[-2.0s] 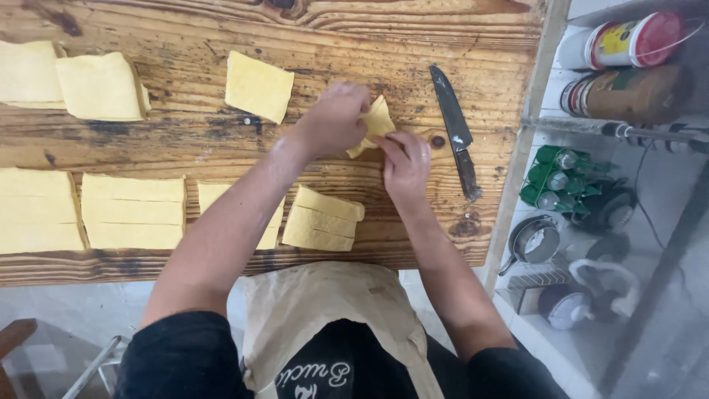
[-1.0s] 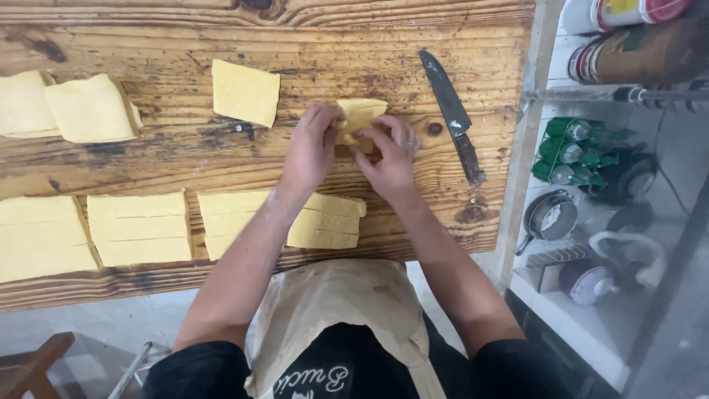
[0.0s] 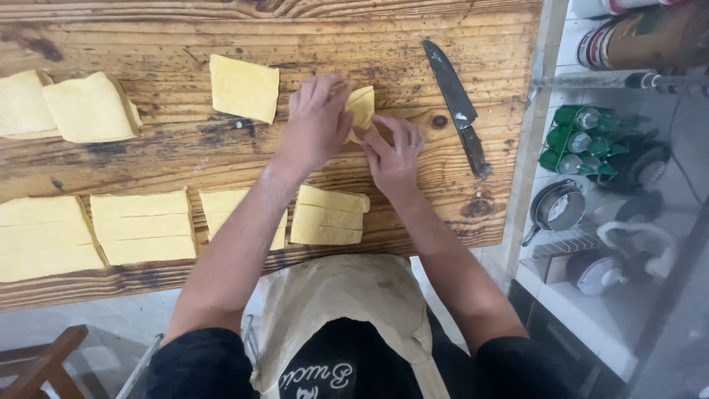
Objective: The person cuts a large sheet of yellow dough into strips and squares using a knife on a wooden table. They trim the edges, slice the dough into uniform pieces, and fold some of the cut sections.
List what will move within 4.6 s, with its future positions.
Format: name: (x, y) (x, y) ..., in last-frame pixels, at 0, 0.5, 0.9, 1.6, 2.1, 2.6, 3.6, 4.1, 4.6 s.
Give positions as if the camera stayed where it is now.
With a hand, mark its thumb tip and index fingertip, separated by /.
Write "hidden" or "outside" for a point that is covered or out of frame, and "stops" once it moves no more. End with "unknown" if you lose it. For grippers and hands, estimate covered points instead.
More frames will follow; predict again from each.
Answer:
yellow dough pinwheel: (358, 113) (345, 115) (327, 112) (339, 116) (348, 96) (349, 102) (336, 105) (326, 101) (325, 99)
left hand: (351, 117)/(349, 93) (338, 106)/(341, 95) (335, 136)/(332, 113) (344, 128)/(342, 102) (343, 124)/(345, 103) (340, 119)/(342, 108) (334, 118)/(333, 112) (340, 121)/(338, 113) (333, 121)/(341, 112)
right hand: (361, 139)/(359, 134) (354, 110)/(357, 87) (355, 113)/(362, 100) (340, 144)/(356, 121) (359, 132)/(353, 118) (348, 130)/(356, 123) (346, 127)/(352, 128) (344, 127)/(352, 121) (348, 127)/(346, 127)

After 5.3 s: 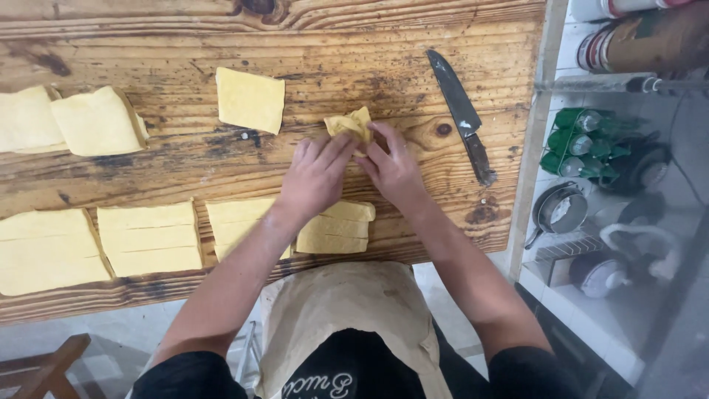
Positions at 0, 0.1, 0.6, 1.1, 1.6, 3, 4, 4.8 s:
yellow dough pinwheel: (350, 127) (351, 131) (353, 134) (352, 133) (343, 79) stops
yellow dough square: (250, 101) (250, 101) (250, 101) (250, 101) (250, 101) (305, 132) (280, 128) (279, 131)
left hand: (339, 166)/(354, 144) (336, 164)/(352, 146) (337, 166)/(346, 145) (341, 171)/(353, 153) (299, 138)/(311, 118) (302, 161)/(305, 138) (287, 168)/(289, 156) (272, 115)/(253, 74)
right hand: (355, 156)/(360, 147) (357, 154)/(365, 146) (369, 155)/(378, 143) (368, 151)/(361, 123) (379, 134)/(377, 115) (316, 162)/(312, 142) (325, 168)/(305, 144) (287, 114)/(273, 73)

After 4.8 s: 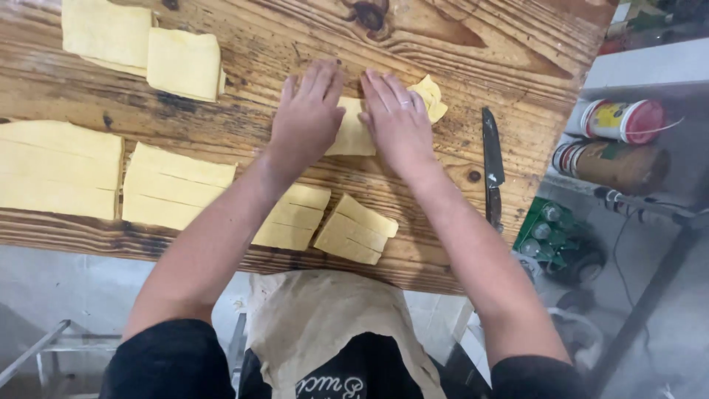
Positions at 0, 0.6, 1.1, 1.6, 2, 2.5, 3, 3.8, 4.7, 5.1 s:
yellow dough square: (349, 126) (340, 98) (334, 95) (340, 92) (343, 96) (344, 96) (351, 103) (312, 86) (293, 79) (298, 84)
dark-handled kitchen knife: (493, 170) (493, 170) (488, 170) (487, 132) (383, 144) (370, 141) (388, 189) (337, 130) (329, 122) (331, 129)
left hand: (343, 111)/(342, 71) (331, 142)/(336, 130) (351, 156)/(359, 119) (361, 115)/(363, 70) (337, 98)/(337, 61) (352, 96)/(346, 65) (348, 120)/(345, 99) (313, 86)/(307, 55) (286, 76)/(281, 41) (280, 74)/(286, 57)
right hand: (361, 115)/(364, 75) (380, 153)/(382, 129) (477, 212)/(500, 196) (464, 166)/(474, 160) (389, 182)/(398, 138) (373, 174)/(380, 135) (394, 226)/(393, 183) (348, 164)/(346, 126) (344, 156)/(342, 118) (364, 173)/(346, 133)

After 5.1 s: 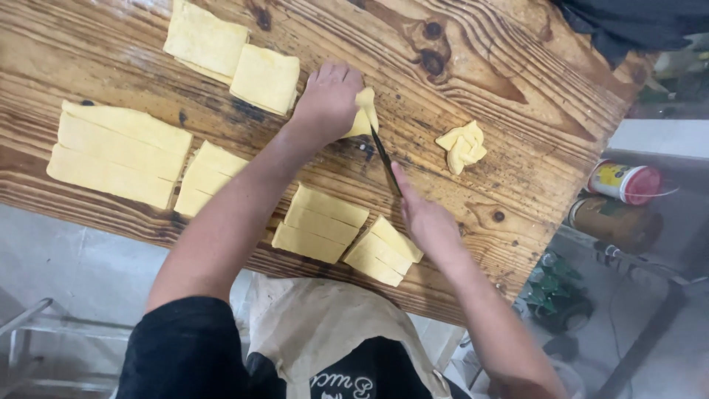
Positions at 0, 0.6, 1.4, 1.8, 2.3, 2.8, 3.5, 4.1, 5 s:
yellow dough square: (359, 113) (348, 111) (376, 131) (368, 138) (370, 141) (367, 140) (373, 141) (366, 139) (367, 137)
dark-handled kitchen knife: (384, 158) (383, 159) (510, 197) (511, 206) stops
left hand: (345, 103)/(353, 88) (345, 104)/(335, 79) (369, 124)/(366, 113) (369, 126)/(353, 122) (352, 139)/(347, 124) (334, 150)/(345, 148) (355, 145)/(365, 130) (343, 141)/(347, 130) (356, 136)/(358, 125)
right hand: (408, 202)/(397, 164) (395, 195)/(396, 160) (486, 228)/(514, 207) (411, 190)/(445, 165) (359, 166)/(361, 154) (363, 150)/(370, 149) (369, 168)/(359, 164) (351, 163)/(360, 156) (377, 159)/(367, 153)

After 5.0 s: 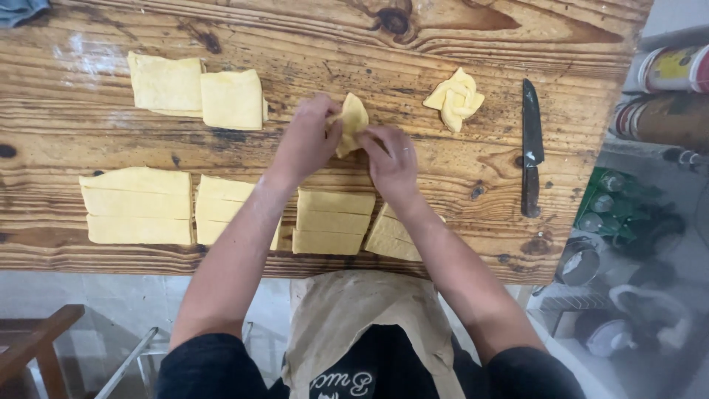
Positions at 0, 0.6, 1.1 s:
left hand: (340, 127)/(337, 115) (336, 135)/(333, 123) (325, 144)/(335, 128)
right hand: (369, 143)/(358, 140) (342, 154)/(348, 139) (348, 152)/(349, 140)

